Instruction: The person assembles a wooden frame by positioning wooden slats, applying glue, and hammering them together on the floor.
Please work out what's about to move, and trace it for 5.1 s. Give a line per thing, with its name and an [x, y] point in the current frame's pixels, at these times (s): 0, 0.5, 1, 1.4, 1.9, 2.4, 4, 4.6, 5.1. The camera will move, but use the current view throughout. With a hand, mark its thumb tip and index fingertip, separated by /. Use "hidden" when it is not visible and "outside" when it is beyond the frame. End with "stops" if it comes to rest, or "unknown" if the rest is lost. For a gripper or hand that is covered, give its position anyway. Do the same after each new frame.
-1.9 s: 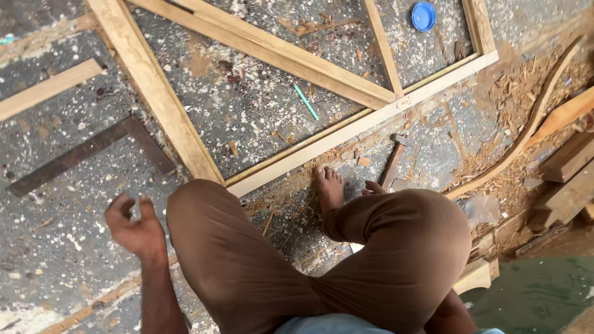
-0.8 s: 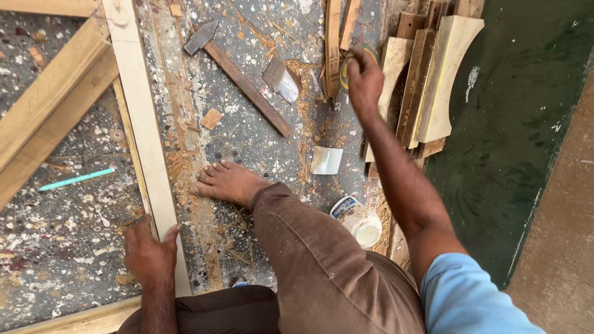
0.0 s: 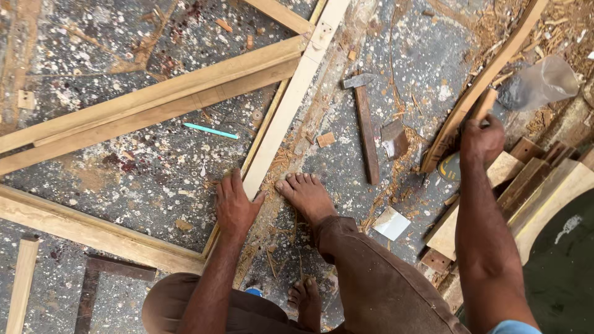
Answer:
short wooden strip: [484, 106] [337, 128] [321, 116] [310, 107] [311, 92] [313, 76] stops
clear plastic bag of nails: [537, 85] [537, 85] [537, 85] [537, 85] [537, 85] [537, 85] [537, 85] outside [252, 119]
large wooden frame: [320, 41] [324, 51] [320, 47] [320, 55] [323, 56] [298, 12] stops
left hand: [265, 195]/[233, 168] [266, 196]/[240, 175] [264, 201]/[237, 180] [263, 202]/[237, 181] [272, 199]/[240, 173] [219, 198]/[199, 194] [248, 188]/[218, 173] [250, 186]/[219, 176] [238, 214]/[212, 208]
right hand: [300, 196]/[281, 180] [345, 147]/[345, 130] [307, 111]/[311, 93] [312, 116]/[323, 91] [310, 109]/[322, 85] [317, 118]/[310, 105] unknown

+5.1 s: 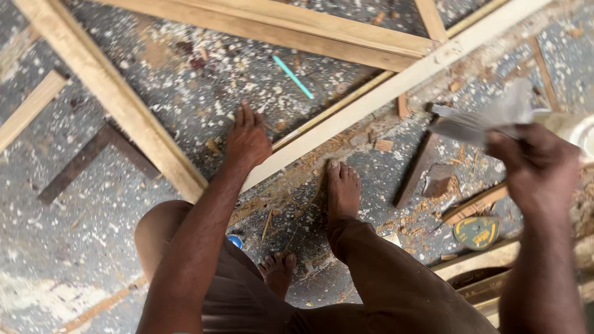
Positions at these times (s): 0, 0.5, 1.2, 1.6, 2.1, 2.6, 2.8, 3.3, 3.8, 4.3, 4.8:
clear plastic bag of nails: [484, 119] [192, 99] [208, 92] [212, 92] [269, 73] stops
long thin wooden slat: [274, 12] [274, 12] [274, 12] [274, 12] [274, 12] outside outside [236, 13] [273, 9] outside outside
left hand: [270, 136]/[254, 109] [176, 124]/[167, 115] [194, 92]/[192, 89] [200, 88]/[197, 86] [256, 85]/[253, 86] [419, 45]/[426, 42] [436, 39]/[438, 38] [436, 32]/[440, 25] [427, 35]/[428, 34] [431, 44]/[435, 31] [427, 66]/[433, 58]
right hand: [496, 143]/[497, 139] [209, 110]/[203, 113] [234, 119]/[230, 115] [327, 147]/[325, 139] [400, 181]/[401, 176] [444, 140]/[461, 122] [422, 101]/[460, 57] [416, 89]/[448, 40] [424, 103]/[459, 50] [422, 95]/[449, 41] [427, 82]/[469, 30]

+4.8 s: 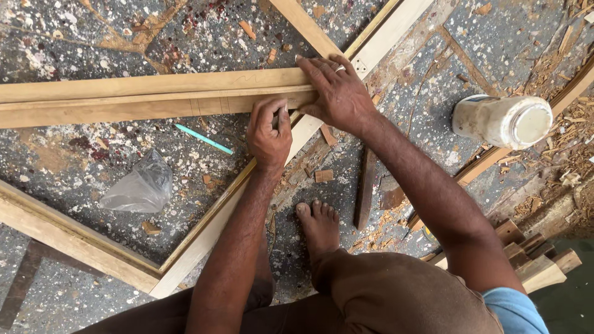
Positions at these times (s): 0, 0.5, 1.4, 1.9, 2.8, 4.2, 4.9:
hammer with wooden handle: [368, 173] [368, 173] [375, 172] [380, 167] [381, 163] [370, 144] [343, 122]
left hand: [284, 109]/[283, 102] [297, 107]/[296, 103] [304, 102]/[304, 98] [297, 99]/[296, 98] [297, 97]/[296, 95] [300, 96]/[299, 93] [300, 101]/[291, 87]
right hand: [300, 116]/[299, 57] [334, 107]/[348, 65] [364, 186]/[378, 168] [371, 182]/[376, 170] [371, 178]/[376, 165] [362, 157]/[375, 143] [351, 143]/[352, 123]

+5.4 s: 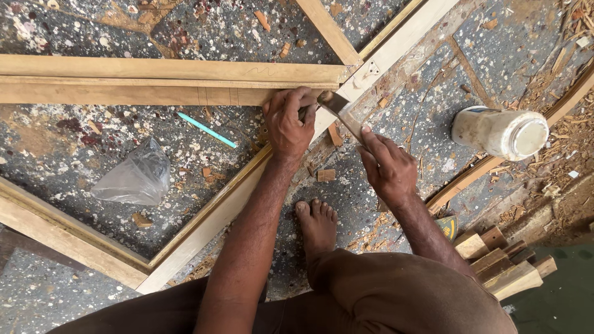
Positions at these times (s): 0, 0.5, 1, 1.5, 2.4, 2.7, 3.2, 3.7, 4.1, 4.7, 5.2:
hammer with wooden handle: [355, 130] [352, 128] [369, 136] [359, 127] [358, 136] [347, 127] [360, 134] [338, 124] [339, 122] [356, 142] [334, 122]
long thin wooden slat: [125, 68] [125, 68] [125, 68] [125, 54] [122, 58] [119, 55] [122, 59] [127, 65] [121, 63] [122, 60] [115, 54]
left hand: [313, 102]/[307, 90] [313, 102]/[305, 84] [278, 104]/[274, 45] [280, 104]/[285, 50] [278, 107]/[284, 57] [278, 109]/[282, 56] [278, 107]/[281, 56] [278, 107]/[281, 55] [276, 106]/[280, 55] [277, 107]/[281, 58] [275, 103]/[280, 50]
right hand: [357, 148]/[362, 132] [359, 144]/[363, 129] [366, 151]/[378, 132] [360, 144]/[370, 127] [351, 146]/[358, 134] [346, 140]/[351, 126] [352, 142]/[358, 129] [347, 139]/[350, 128] [346, 135]/[349, 124] [347, 142]/[350, 135] [338, 137]/[342, 121]

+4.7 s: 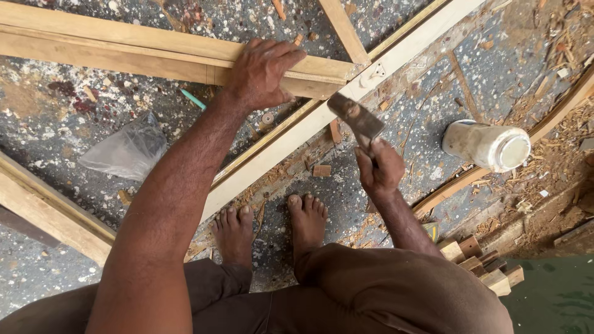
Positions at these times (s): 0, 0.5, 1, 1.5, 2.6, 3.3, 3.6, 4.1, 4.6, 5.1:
hammer with wooden handle: [367, 144] [346, 123] [356, 174] [350, 196] [356, 218] [355, 221] [352, 221] [353, 223] [352, 217] [352, 217]
clear plastic bag of nails: [127, 150] [127, 150] [127, 150] [121, 170] [133, 145] [152, 155] stops
long thin wooden slat: [135, 34] [127, 28] [132, 31] [132, 31] [132, 31] [132, 31] [132, 31] [132, 31] [129, 32] [120, 26]
left hand: [291, 101]/[301, 52] [290, 96]/[302, 45] [139, 98]/[129, 69] [105, 208]/[107, 195] [119, 158]/[113, 153] [151, 137]/[149, 125] [300, 126]/[297, 122] [320, 125]/[318, 125] [310, 120]/[315, 116] [224, 49]/[227, 41]
right hand: [357, 143]/[361, 136] [348, 137]/[355, 122] [354, 189]/[363, 171] [352, 200]/[356, 182] [353, 221]/[358, 205] [350, 223]/[355, 209] [347, 223]/[352, 209] [345, 222]/[357, 208] [334, 119]/[342, 104] [349, 112]/[357, 103]

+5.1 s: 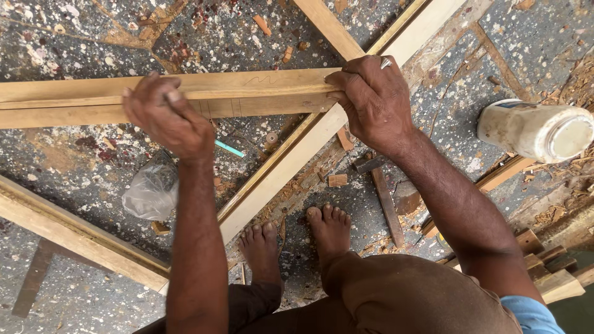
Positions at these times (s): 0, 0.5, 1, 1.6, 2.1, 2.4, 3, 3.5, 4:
hammer with wooden handle: [383, 197] [383, 197] [383, 197] [383, 197] [393, 197] [394, 195] [408, 189] [412, 183] [392, 151]
long thin wooden slat: [121, 89] [134, 82] [136, 67] [146, 50] stops
left hand: [173, 93]/[176, 81] [214, 51]/[216, 38] [180, 32]/[183, 22] [319, 113]/[321, 105] [320, 109]/[319, 105] [318, 109]/[319, 105] [317, 104]/[318, 101] [315, 100]/[317, 97] [320, 97]/[311, 87]
right hand: [335, 96]/[339, 84] [389, 81]/[392, 75] [353, 58]/[352, 49] [403, 127]/[402, 120] [396, 196]/[396, 186] [387, 207]/[404, 181] [400, 206]/[407, 190] [405, 201]/[414, 183] [394, 161]/[407, 138]

